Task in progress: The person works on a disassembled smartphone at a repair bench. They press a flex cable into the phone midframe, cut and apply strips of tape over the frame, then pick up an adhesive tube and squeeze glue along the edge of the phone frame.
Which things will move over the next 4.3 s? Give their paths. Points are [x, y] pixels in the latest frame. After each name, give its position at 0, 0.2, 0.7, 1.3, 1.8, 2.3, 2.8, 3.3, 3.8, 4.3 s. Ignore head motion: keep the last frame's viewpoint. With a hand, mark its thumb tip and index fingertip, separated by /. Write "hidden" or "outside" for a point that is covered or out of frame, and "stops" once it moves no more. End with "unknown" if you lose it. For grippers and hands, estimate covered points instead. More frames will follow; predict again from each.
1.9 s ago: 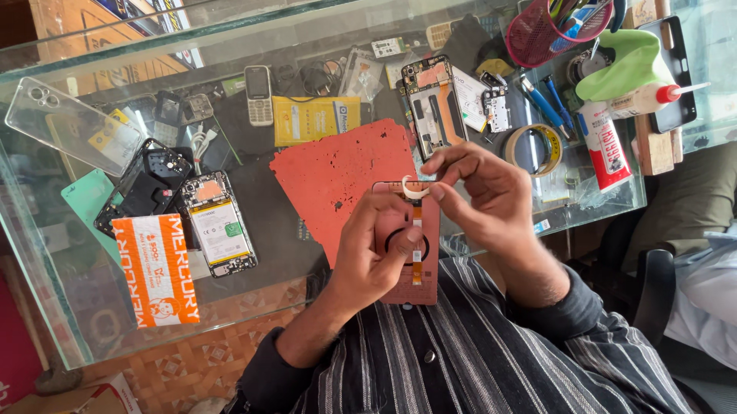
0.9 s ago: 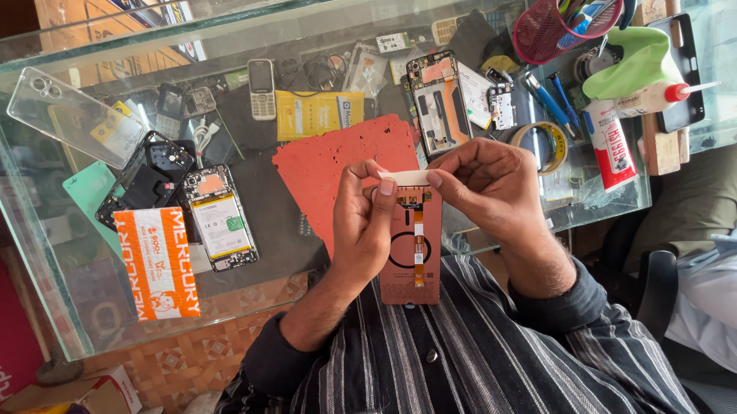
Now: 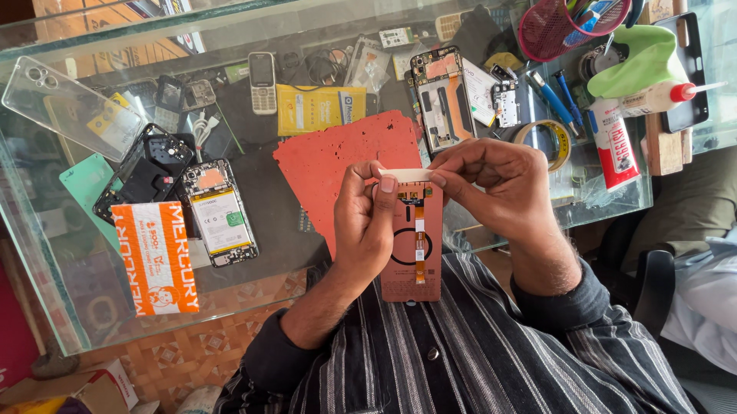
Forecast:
strip of masking tape: [408, 175] [408, 176] [404, 181] [405, 179] [402, 179] [399, 188] [399, 186] [398, 192] [411, 199] [404, 204]
left hand: [387, 184]/[389, 175] [388, 184]/[392, 177] [371, 190]/[380, 186] [378, 190]/[382, 179] [377, 184]/[382, 181] [366, 198]/[378, 189] [373, 191]/[376, 187] [369, 197]/[373, 188] [393, 204]/[391, 199] [391, 209]/[390, 200]
right hand: [439, 177]/[441, 167] [440, 182]/[445, 175] [438, 186]/[443, 179] [438, 187]/[444, 179] [433, 185]/[438, 176] [434, 193]/[438, 183] [433, 193]/[439, 183] [430, 196]/[435, 188] [436, 204]/[437, 184] [424, 216]/[427, 199]

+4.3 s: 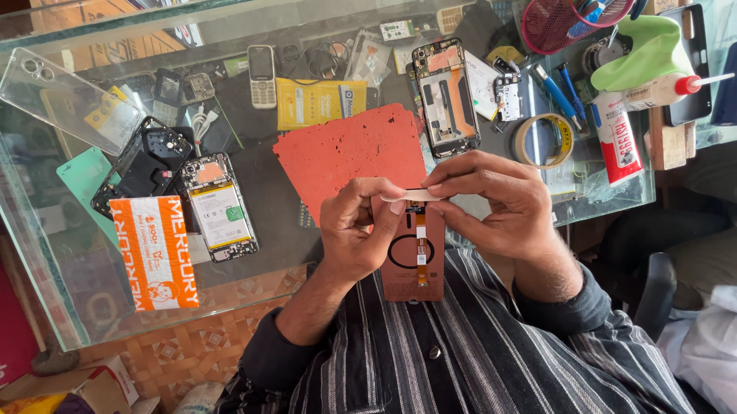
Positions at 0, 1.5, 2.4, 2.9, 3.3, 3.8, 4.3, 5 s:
strip of masking tape: [412, 195] [410, 170] [412, 174] [409, 177] [408, 180] stops
left hand: [398, 200]/[398, 191] [390, 175]/[396, 168] [389, 180]/[395, 174] [384, 183]/[393, 178] [375, 188]/[393, 179] [387, 187]/[395, 182] [381, 196]/[393, 176] [382, 193]/[389, 176]
right hand: [432, 207]/[436, 190] [438, 171]/[440, 163] [443, 176]/[445, 170] [438, 180]/[441, 172] stops

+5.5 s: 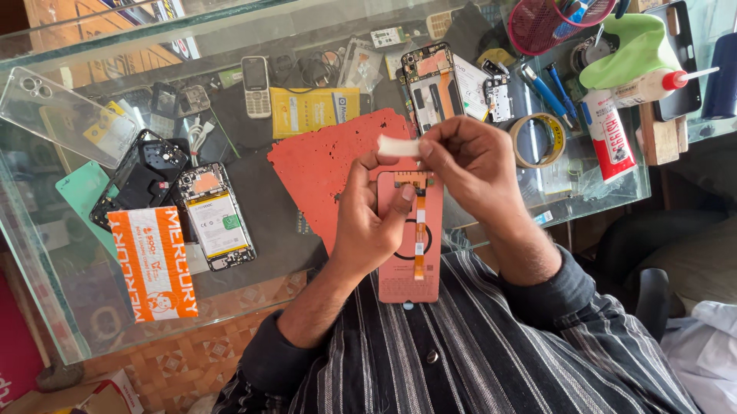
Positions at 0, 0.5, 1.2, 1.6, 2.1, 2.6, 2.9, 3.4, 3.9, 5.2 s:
pink-backed phone display panel: [409, 237] [345, 191] stops
strip of masking tape: [400, 147] [420, 150] [410, 181] [394, 176] [405, 190] [413, 197] [410, 196] [429, 205] [429, 183] [408, 192]
left hand: [409, 188]/[395, 160] [345, 148]/[330, 128] [395, 183]/[397, 178] [377, 179]/[380, 179] [405, 197]/[407, 190] [402, 185]/[399, 189] [406, 185]/[405, 196] [374, 164]/[377, 162] [310, 143]/[323, 167] [396, 194]/[404, 205]
right hand: [425, 143]/[425, 141] [444, 148]/[439, 129] [433, 180]/[430, 163] [480, 165]/[441, 137] [421, 192]/[419, 189] [422, 204]/[417, 192] [415, 193]/[423, 185] [427, 202]/[440, 197] [427, 180]/[442, 176] [411, 206]/[418, 187]

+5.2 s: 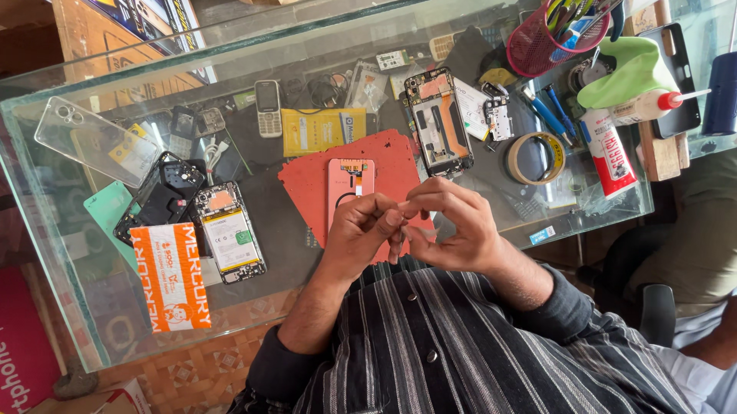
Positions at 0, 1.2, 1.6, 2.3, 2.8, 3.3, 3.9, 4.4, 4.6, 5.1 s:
strip of masking tape: [404, 212] [394, 216] [391, 209] [422, 174] [403, 176] [407, 190] [389, 184] [398, 161] [398, 163] [401, 147]
small torn scrap of tape: hidden hidden hidden [316, 132] [350, 121] stops
left hand: [394, 213]/[402, 222] [383, 215]/[388, 210] [375, 203]/[374, 207] [313, 135]/[309, 129] [309, 136]/[291, 115] [394, 206]/[393, 199] [376, 192]/[377, 191] [371, 184]/[323, 172] [366, 182]/[326, 176] [359, 182]/[308, 151]
right hand: [407, 225]/[412, 207] [405, 229]/[397, 217] [405, 218]/[398, 204] [408, 177]/[415, 164] [403, 177]/[414, 169] [403, 198]/[406, 178] [406, 183]/[404, 183] [410, 169]/[418, 163] [410, 170]/[417, 165] [410, 152]/[410, 154]

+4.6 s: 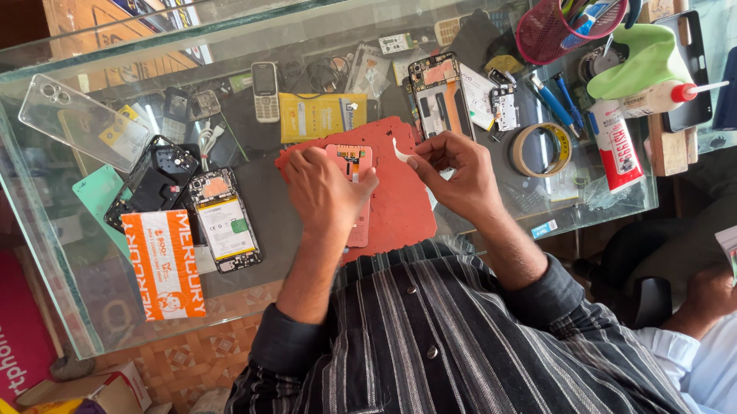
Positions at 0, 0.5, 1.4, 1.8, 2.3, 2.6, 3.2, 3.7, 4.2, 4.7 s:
pink-backed phone display panel: [348, 195] [336, 198] [390, 242] [407, 246] [404, 247] [405, 249] [404, 249] [403, 253] [402, 254] [403, 259]
strip of masking tape: [400, 152] [404, 134] [404, 151] [400, 186] [395, 184] [398, 189] [399, 187] [399, 191] [399, 195] [402, 199]
left hand: [366, 171]/[325, 164] [359, 171]/[306, 137] [370, 201]/[364, 179] [387, 201]/[389, 174] [378, 194]/[380, 186] [382, 200]/[382, 192] [379, 199]/[380, 191] [374, 203]/[375, 194] [374, 205]/[374, 198] [378, 209]/[380, 201]
right hand: [412, 159]/[420, 154] [413, 141]/[414, 143] [417, 160]/[419, 154] [417, 183]/[401, 182] [419, 186]/[427, 182] [425, 194]/[427, 187] [428, 186]/[426, 187] [430, 192]/[427, 186] [438, 193]/[426, 189] [433, 199]/[426, 191]

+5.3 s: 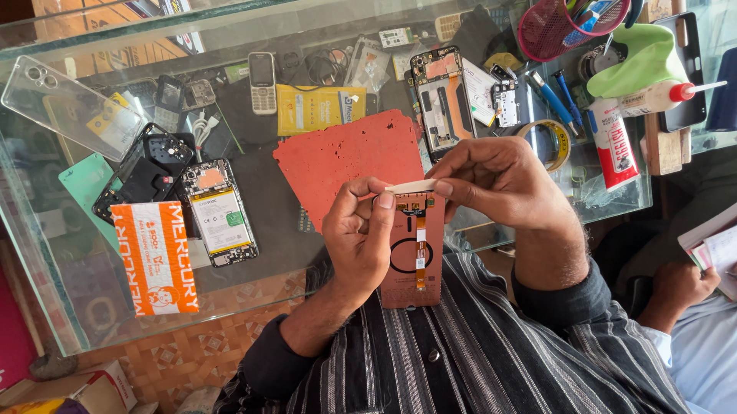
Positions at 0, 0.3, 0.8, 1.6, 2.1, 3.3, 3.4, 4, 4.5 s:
pink-backed phone display panel: [411, 250] [411, 250] [411, 250] [409, 257] [408, 257] [409, 260] [409, 260] [404, 266] [406, 266]
strip of masking tape: [411, 186] [411, 186] [411, 186] [412, 194] [414, 197] [406, 215] [406, 215] [405, 220] [404, 222]
left hand: [385, 198]/[388, 191] [385, 198]/[388, 190] [385, 197]/[387, 189] [397, 204]/[398, 199] [394, 207]/[395, 205] [385, 225]/[388, 200] [394, 221]/[393, 197] [398, 220]/[402, 216] [395, 228]/[402, 215]
right hand: [445, 187]/[436, 181] [445, 188]/[435, 182] [446, 188]/[436, 180] [442, 198]/[435, 190] [441, 211]/[425, 179] [428, 220]/[422, 215] [429, 221]/[421, 215] [422, 228]/[416, 224] [427, 231]/[423, 229]

